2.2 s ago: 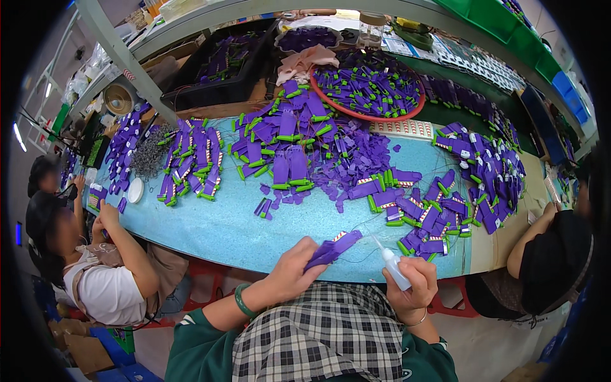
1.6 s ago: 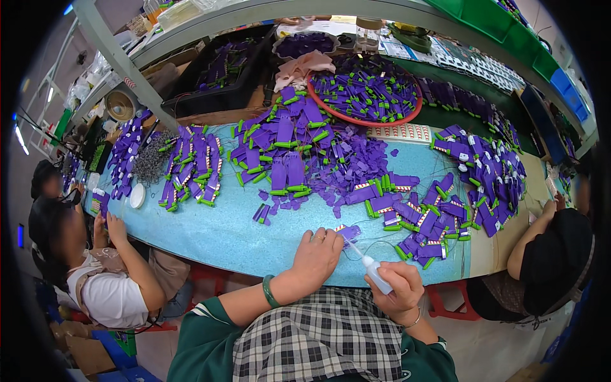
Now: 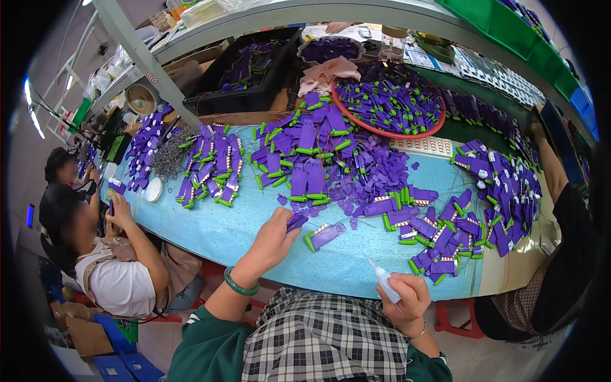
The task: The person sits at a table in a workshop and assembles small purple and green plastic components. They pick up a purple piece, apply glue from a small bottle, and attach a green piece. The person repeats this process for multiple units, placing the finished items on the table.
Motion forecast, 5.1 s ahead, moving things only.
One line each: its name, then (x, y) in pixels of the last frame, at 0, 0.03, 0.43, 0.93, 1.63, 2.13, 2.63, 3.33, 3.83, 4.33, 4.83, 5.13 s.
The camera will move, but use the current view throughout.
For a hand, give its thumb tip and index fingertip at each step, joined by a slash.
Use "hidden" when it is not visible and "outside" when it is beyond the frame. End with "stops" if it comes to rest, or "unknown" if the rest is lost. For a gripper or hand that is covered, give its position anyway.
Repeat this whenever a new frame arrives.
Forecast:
small white glue bottle: (386, 284) (385, 283) (382, 282) (381, 282) (365, 280) (360, 277) (357, 278) (357, 282) (354, 286) (350, 285) stops
bunch of purple and green plastic pieces: (295, 223) (293, 222) (329, 247) (308, 226) (326, 261) (324, 261) (326, 263) (332, 259) (326, 260) (326, 260) (331, 254) (331, 255)
left hand: (298, 231)/(292, 219) (296, 229)/(290, 219) (325, 257)/(323, 246) (301, 237)/(301, 225) (330, 258)/(339, 247) (332, 264)/(342, 252) (334, 269)/(344, 257) (337, 268)/(342, 247) (334, 268)/(344, 250) (334, 269)/(343, 252) (337, 265)/(341, 243) (335, 265)/(338, 242)
right hand: (377, 286)/(389, 280) (377, 285)/(389, 280) (374, 284)/(384, 278) (372, 283)/(383, 277) (358, 283)/(364, 274) (354, 281)/(359, 271) (352, 280)/(356, 273) (352, 284)/(354, 277) (354, 287)/(352, 280) (347, 287)/(347, 280) (355, 290)/(346, 283) (356, 292)/(344, 282)

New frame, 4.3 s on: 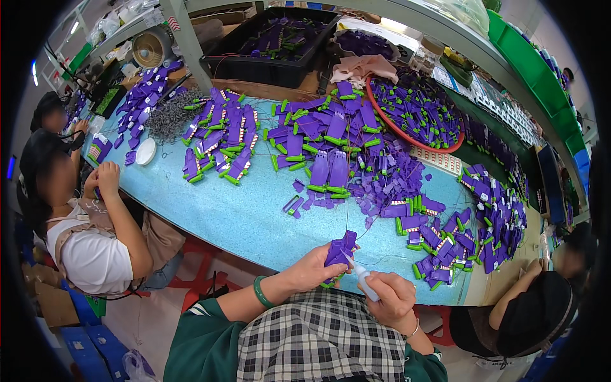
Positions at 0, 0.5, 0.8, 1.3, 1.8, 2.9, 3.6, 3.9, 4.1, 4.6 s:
small white glue bottle: (367, 284) (366, 286) (364, 287) (369, 285) (369, 286) (373, 285) (405, 294) (407, 296) stops
bunch of purple and green plastic pieces: (339, 256) (343, 250) (342, 250) (332, 248) (331, 246) (207, 119) hidden hidden hidden hidden
bunch of purple and green plastic pieces: (396, 210) (396, 210) (396, 210) (396, 210) (396, 210) (396, 210) (398, 207) (390, 200) (400, 201) (398, 229)
left hand: (349, 266)/(356, 250) (349, 262)/(354, 239) (346, 262)/(351, 238) (342, 255)/(347, 234) (343, 254)/(346, 232) (218, 126)/(209, 116) (376, 212)/(382, 205) (375, 185)/(381, 183) (394, 213)/(398, 181) (389, 233)/(392, 221)
right hand: (361, 285)/(368, 279) (368, 289)/(367, 282) (369, 290)/(364, 281) (361, 288)/(370, 281) (363, 287)/(370, 281) (370, 285)/(376, 280) (395, 294)/(410, 289) (393, 296)/(415, 294) stops

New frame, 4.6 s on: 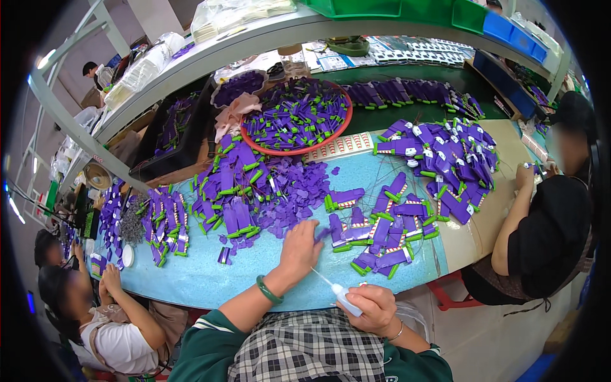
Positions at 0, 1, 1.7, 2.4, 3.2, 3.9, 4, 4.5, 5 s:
small white glue bottle: (347, 300) (338, 301) (318, 303) (312, 290) (306, 292) (304, 294) (306, 296) (304, 294) (300, 298)
bunch of purple and green plastic pieces: (320, 236) (284, 278) (286, 269) (273, 277) (278, 278) (279, 277) (266, 275) (265, 275) (271, 273)
left hand: (321, 242)/(317, 230) (291, 289)/(290, 275) (290, 279)/(284, 267) (286, 280)/(295, 274) (289, 282)/(292, 269) (290, 283)/(291, 268) (278, 279)/(286, 267) (277, 280)/(282, 265) (284, 279)/(281, 263)
right hand: (338, 303)/(347, 297) (331, 301)/(338, 296) (314, 307)/(314, 300) (309, 295)/(307, 286) (304, 294)/(300, 286) (304, 298)/(298, 291) (304, 299)/(299, 293) (304, 298)/(298, 291) (301, 301)/(293, 294)

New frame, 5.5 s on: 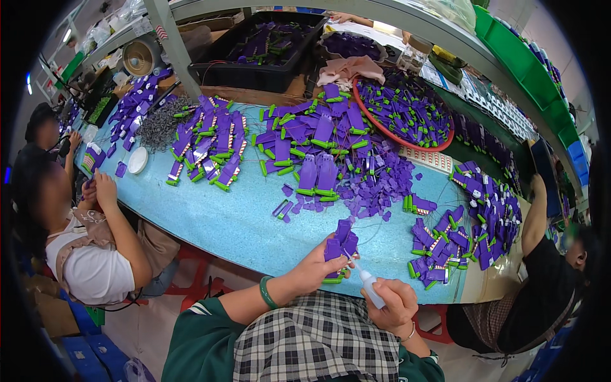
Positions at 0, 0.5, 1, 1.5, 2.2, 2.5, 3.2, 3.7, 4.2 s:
small white glue bottle: (372, 288) (366, 287) (364, 289) (362, 287) (378, 285) (380, 290) (410, 301) (444, 274) (454, 272)
bunch of purple and green plastic pieces: (340, 249) (342, 252) (344, 243) (342, 243) (202, 104) hidden hidden hidden hidden
bunch of purple and green plastic pieces: hidden hidden hidden hidden hidden hidden (395, 188) (340, 174) (366, 258)
left hand: (347, 258)/(352, 242) (348, 262)/(353, 250) (348, 256)/(345, 237) (345, 254)/(342, 234) (207, 111)/(197, 99) (370, 178)/(375, 172) (394, 193)/(398, 183) (352, 173)/(353, 167) (367, 264)/(368, 255)
right hand: (364, 290)/(373, 284) (359, 289)/(367, 282) (356, 291)/(363, 285) (356, 289)/(362, 283) (368, 286)/(378, 281) (371, 289)/(385, 284) (397, 299)/(419, 298) (439, 272)/(445, 270) (456, 273)/(459, 265)

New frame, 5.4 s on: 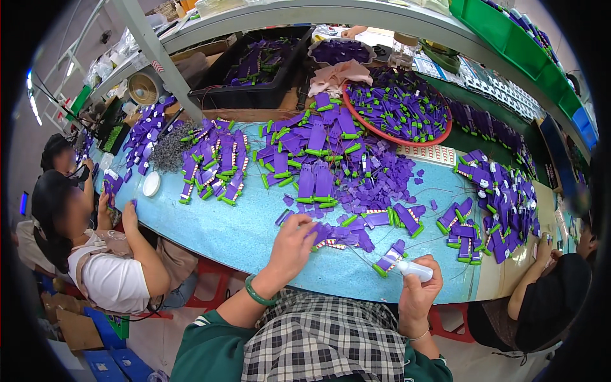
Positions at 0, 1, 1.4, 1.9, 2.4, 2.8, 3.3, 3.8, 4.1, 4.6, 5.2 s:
small white glue bottle: (415, 271) (402, 272) (366, 284) (339, 279) (370, 278) (369, 278) (368, 281) (366, 281) (365, 284) (361, 285) (359, 288)
bunch of purple and green plastic pieces: (318, 233) (316, 239) (315, 242) (333, 260) (333, 260) (333, 261) (337, 260) (338, 260) (331, 253) (328, 250) (332, 247)
left hand: (314, 239)/(312, 226) (311, 250)/(308, 236) (315, 256)/(312, 238) (340, 277)/(355, 255) (340, 266)/(349, 265) (340, 270)/(348, 265) (343, 268)/(350, 259) (344, 268)/(348, 253) (336, 259)/(348, 243) (336, 260)/(344, 240) (339, 257)/(341, 242)
right hand: (406, 275)/(415, 265) (395, 278)/(403, 268) (353, 287)/(368, 276) (328, 285)/(336, 270) (362, 280)/(371, 273) (361, 281)/(368, 272) (361, 285)/(367, 277) (360, 285)/(365, 275) (359, 288)/(365, 280) (357, 288)/(360, 279) (353, 291)/(357, 283)

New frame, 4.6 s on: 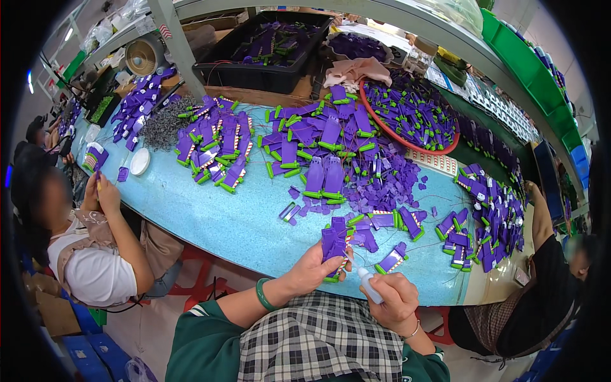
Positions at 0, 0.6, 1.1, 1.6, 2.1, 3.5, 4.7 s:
small white glue bottle: (369, 286) (367, 288) (372, 284) (372, 285) (369, 287) (394, 291) (454, 308)
bunch of purple and green plastic pieces: hidden hidden hidden hidden hidden (350, 238) (378, 247)
left hand: (343, 259)/(350, 239) (344, 256)/(346, 241) (347, 263)/(354, 254) (348, 266)/(354, 254) (347, 263)/(348, 245) (338, 250)/(345, 238) (380, 270)/(382, 255)
right hand: (362, 288)/(372, 280) (359, 291)/(369, 284) (365, 288)/(374, 281) (365, 288)/(375, 281) (365, 288)/(370, 281) (384, 292)/(401, 289) (442, 306)/(461, 306)

